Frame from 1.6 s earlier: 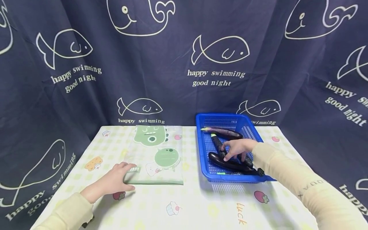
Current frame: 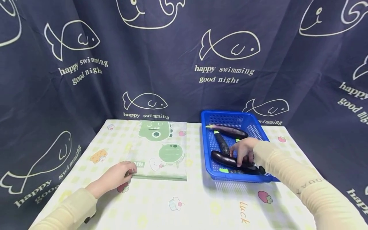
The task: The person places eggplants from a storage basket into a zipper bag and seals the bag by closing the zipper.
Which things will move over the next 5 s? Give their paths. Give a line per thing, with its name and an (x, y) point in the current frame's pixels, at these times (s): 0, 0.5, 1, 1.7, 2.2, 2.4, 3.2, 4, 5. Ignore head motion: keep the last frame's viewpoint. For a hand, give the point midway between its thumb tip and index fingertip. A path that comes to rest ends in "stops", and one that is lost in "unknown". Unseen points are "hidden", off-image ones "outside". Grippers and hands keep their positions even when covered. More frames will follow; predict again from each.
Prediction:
smooth glossy purple eggplant: (232, 162) (234, 161) (236, 154) (234, 144) (227, 145) (223, 145) (203, 151) (185, 164) (174, 185)
left hand: (136, 175) (137, 175) (137, 172) (135, 169) (137, 166) stops
right hand: (239, 163) (242, 161) (243, 156) (237, 144) (230, 145) (226, 145) (207, 152) (190, 164) (178, 186)

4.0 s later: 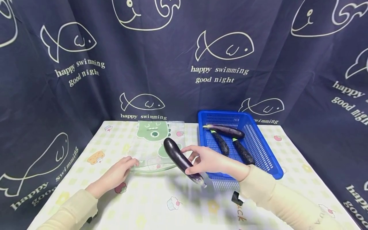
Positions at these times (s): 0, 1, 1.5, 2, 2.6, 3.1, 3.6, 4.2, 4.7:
smooth glossy purple eggplant: (182, 162) (171, 184) (172, 184) (171, 183) (171, 180) (169, 177) stops
right hand: (187, 163) (176, 185) (176, 186) (175, 183) (173, 181) (172, 178) (174, 184) (179, 193) (182, 194)

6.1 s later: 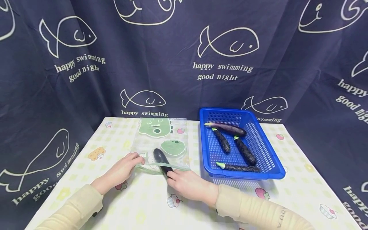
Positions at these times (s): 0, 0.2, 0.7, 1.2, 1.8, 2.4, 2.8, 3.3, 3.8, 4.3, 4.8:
smooth glossy purple eggplant: (166, 167) (165, 165) (164, 162) (164, 160) (165, 160) (163, 158) (163, 156) (161, 154) (160, 152) stops
right hand: (176, 184) (175, 182) (173, 177) (175, 180) (178, 180) (174, 177) (173, 174) (172, 170) (171, 167) (171, 168) (175, 171)

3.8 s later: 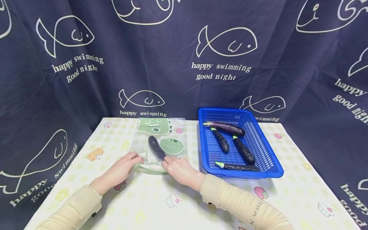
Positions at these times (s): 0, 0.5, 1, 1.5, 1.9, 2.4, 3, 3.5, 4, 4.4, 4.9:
right hand: (170, 167) (170, 168) (174, 170) (181, 167) (190, 160) (202, 154) (220, 157) (232, 164) (235, 164) (235, 169) (236, 171)

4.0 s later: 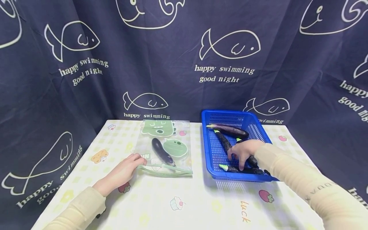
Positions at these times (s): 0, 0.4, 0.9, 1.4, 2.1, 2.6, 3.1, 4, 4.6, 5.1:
rough dark eggplant with green stem: (241, 170) (240, 171) (240, 171) (239, 170) (237, 165) (237, 160) (238, 154) (233, 146) (225, 146) (217, 150)
right hand: (239, 167) (239, 171) (240, 173) (240, 174) (236, 166) (237, 161) (237, 153) (229, 144) (221, 143) (212, 146)

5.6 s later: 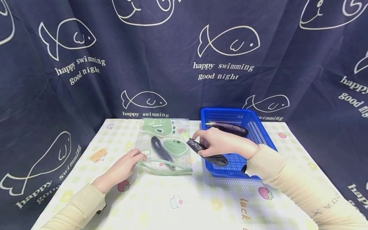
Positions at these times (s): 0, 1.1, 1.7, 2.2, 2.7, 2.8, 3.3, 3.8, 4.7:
rough dark eggplant with green stem: (204, 152) (187, 166) (182, 175) (180, 178) (178, 181) stops
right hand: (200, 148) (184, 164) (179, 173) (177, 176) (174, 179) (175, 179) (174, 178) (174, 179) (185, 185)

